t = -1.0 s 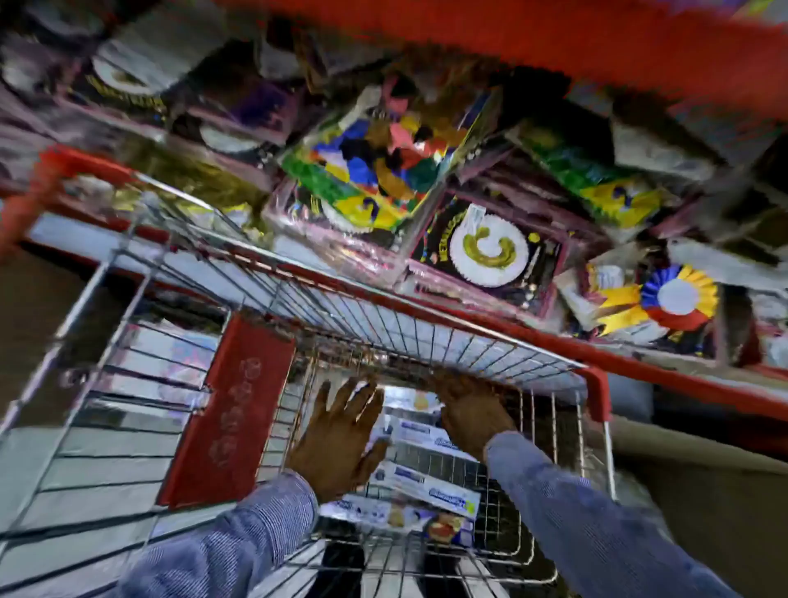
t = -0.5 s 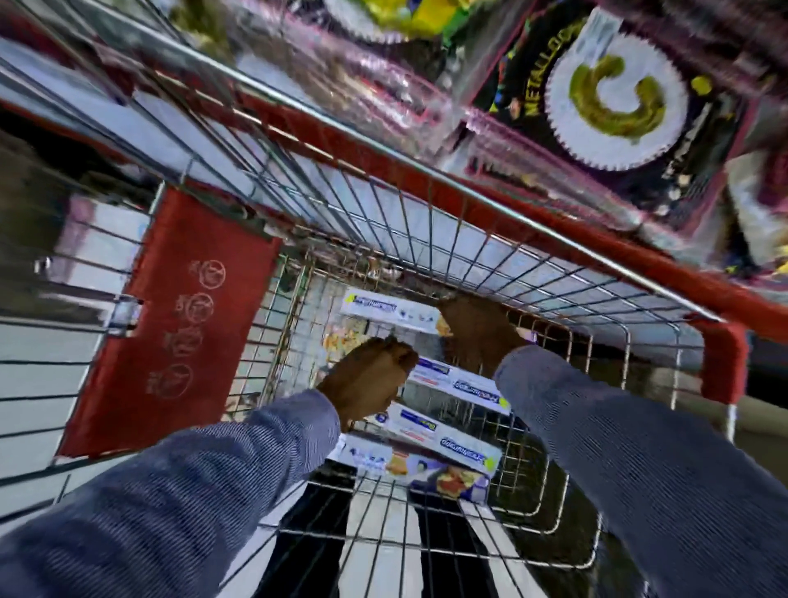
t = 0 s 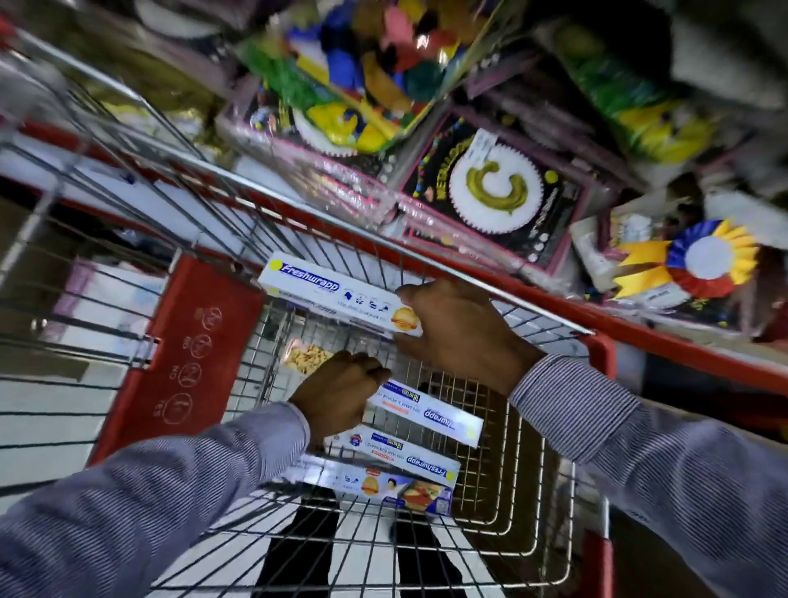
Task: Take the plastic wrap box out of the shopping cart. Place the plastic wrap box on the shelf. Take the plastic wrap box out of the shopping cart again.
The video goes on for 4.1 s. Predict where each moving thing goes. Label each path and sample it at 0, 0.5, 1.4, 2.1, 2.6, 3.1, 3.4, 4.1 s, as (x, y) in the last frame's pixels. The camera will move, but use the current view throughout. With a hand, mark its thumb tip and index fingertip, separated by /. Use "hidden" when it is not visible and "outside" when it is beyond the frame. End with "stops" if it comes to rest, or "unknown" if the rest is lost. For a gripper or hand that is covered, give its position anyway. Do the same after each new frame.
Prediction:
white and blue Freshwrapp box: (372, 309) hidden outside outside outside outside hidden hidden
white and blue Freshwrapp box: (384, 393) outside hidden hidden hidden hidden hidden hidden
white and blue Freshwrapp box: (384, 450) (384, 450) (384, 450) (384, 450) (384, 450) (384, 450) (384, 450) (383, 411)

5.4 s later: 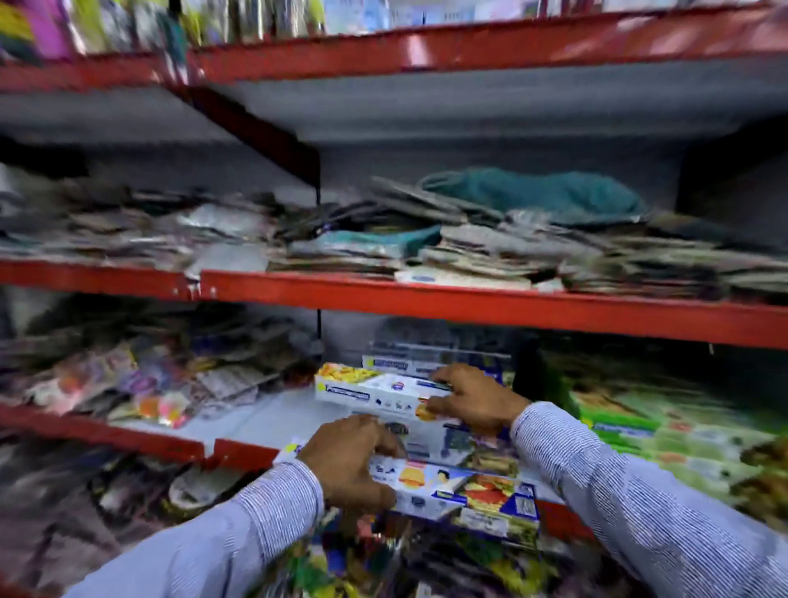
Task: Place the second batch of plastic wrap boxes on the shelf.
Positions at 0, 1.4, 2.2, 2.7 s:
white and blue Freshwrapp box: (412, 397) (436, 361) stops
white and blue Freshwrapp box: (410, 485) (440, 375) stops
left hand: (399, 499)/(407, 454) (429, 388)/(442, 372) (408, 404)/(413, 363) (403, 401)/(402, 364)
right hand: (425, 406)/(431, 394) (474, 391)/(473, 370) (453, 411)/(462, 370) (454, 408)/(460, 370)

